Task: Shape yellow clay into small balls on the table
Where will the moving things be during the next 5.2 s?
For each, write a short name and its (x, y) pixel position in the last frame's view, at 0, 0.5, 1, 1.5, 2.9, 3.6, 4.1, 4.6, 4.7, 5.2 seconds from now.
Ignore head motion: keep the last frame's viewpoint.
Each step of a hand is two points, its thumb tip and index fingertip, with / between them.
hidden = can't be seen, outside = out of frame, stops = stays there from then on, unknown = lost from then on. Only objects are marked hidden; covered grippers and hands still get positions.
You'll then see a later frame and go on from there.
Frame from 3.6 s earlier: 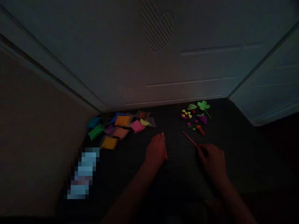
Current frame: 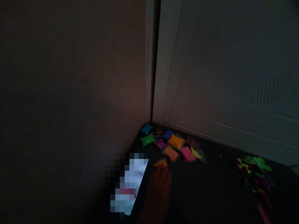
bag of yellow clay: (161, 164) (181, 184) outside outside outside outside outside outside outside outside
pink plastic sculpting tools: hidden hidden (270, 219) outside stops
left hand: (166, 180)/(173, 172) (163, 186)/(170, 175) (224, 220)/(216, 205) outside outside outside outside outside outside outside

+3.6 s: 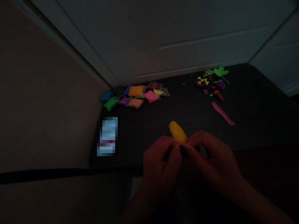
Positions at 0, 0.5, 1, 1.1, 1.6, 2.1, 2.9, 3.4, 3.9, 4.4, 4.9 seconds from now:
bag of yellow clay: (178, 133) (174, 133) (174, 128) (175, 131) (173, 136) (171, 137) (182, 127) (181, 131) (177, 137) (183, 153) (181, 154)
left hand: (177, 145)/(180, 153) (175, 144)/(179, 151) (175, 146)/(177, 155) (177, 147)/(176, 158) (176, 147)/(176, 158) (175, 148)/(174, 160) (184, 152)/(182, 148) (187, 151)/(186, 153) (184, 154)/(183, 157) (179, 157)/(179, 169) (179, 153)/(177, 167)
right hand: (187, 148)/(187, 150) (185, 145)/(186, 148) (182, 149)/(180, 148) (182, 151)/(182, 153) (181, 148)/(186, 157) (181, 147)/(185, 157) (189, 150)/(192, 155) (190, 149)/(192, 157) (186, 150)/(190, 159) (182, 156)/(188, 168) (185, 153)/(190, 167)

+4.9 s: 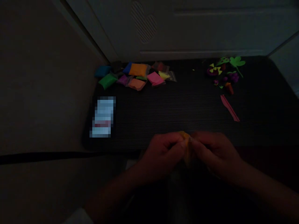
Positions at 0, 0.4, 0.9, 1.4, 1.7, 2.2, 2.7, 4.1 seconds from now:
bag of yellow clay: (186, 145) (183, 135) (182, 132) (175, 120) (178, 118) (179, 117) (189, 131) (184, 136)
left hand: (184, 144)/(181, 157) (182, 142)/(180, 153) (179, 140)/(175, 144) (177, 134)/(178, 141) (172, 131)/(174, 136) (178, 134)/(179, 118) (194, 144)/(187, 115) (180, 139)/(184, 138)
right hand: (192, 144)/(195, 159) (190, 148)/(191, 156) (191, 140)/(191, 145) (184, 134)/(183, 129) (185, 129)/(183, 127) (191, 125)/(188, 123) (198, 123)/(195, 123) (200, 136)/(193, 127)

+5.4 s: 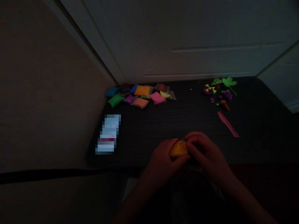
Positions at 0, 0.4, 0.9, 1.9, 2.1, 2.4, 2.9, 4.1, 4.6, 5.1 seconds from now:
bag of yellow clay: (179, 149) (179, 154) (178, 155) (166, 157) (175, 157) (177, 152) (177, 158) (142, 135) (169, 142) (150, 136)
small lump of yellow clay: hidden hidden hidden hidden hidden hidden (186, 155) (225, 128) (217, 129) (209, 130)
left hand: (189, 157)/(181, 141) (187, 163)/(184, 152) (182, 156)/(179, 162) (179, 147)/(173, 159) (176, 149)/(174, 156) (179, 153)/(175, 150) (177, 164)/(180, 158) (148, 135)/(144, 130) (168, 145)/(169, 138) (152, 138)/(151, 131)
right hand: (188, 145)/(186, 146) (188, 159)/(183, 154) (192, 156)/(186, 151) (191, 157)/(186, 153) (178, 168)/(176, 152) (181, 155)/(180, 150) (187, 154)/(188, 150) (231, 123)/(228, 121) (179, 141)/(179, 139) (213, 122)/(207, 123)

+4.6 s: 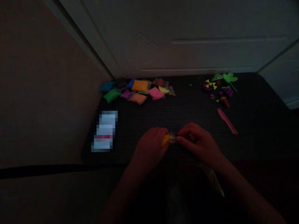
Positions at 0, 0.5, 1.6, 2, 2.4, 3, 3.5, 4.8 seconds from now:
bag of yellow clay: (167, 139) (148, 134) (150, 136) (154, 139) (156, 140) (155, 140) (153, 140) (167, 146)
small lump of yellow clay: (217, 126) (209, 127) (205, 131) (204, 131) (204, 130) hidden hidden (189, 125)
left hand: (166, 142)/(168, 135) (150, 135)/(149, 128) (154, 137)/(151, 131) (160, 140)/(157, 136) (163, 141)/(159, 138) (164, 141)/(159, 137) (165, 141)/(160, 138) (177, 156)/(176, 143)
right hand: (178, 139)/(178, 137) (213, 119)/(207, 120) (209, 140)/(208, 135) (200, 130)/(202, 130) (201, 137)/(204, 122) (204, 110)/(195, 117) (188, 118)/(186, 108) (179, 147)/(177, 143)

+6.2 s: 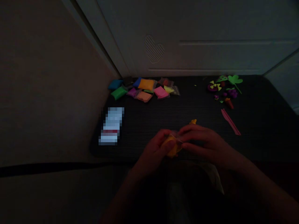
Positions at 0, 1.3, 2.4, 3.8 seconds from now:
bag of yellow clay: (172, 144) (177, 140) (179, 142) (137, 105)
left hand: (174, 142)/(176, 137) (173, 140)/(175, 139) (177, 148)/(174, 148) (163, 111)/(158, 105)
right hand: (185, 147)/(178, 144) (186, 141)/(184, 139) (187, 145)/(189, 147) (195, 127)/(195, 122)

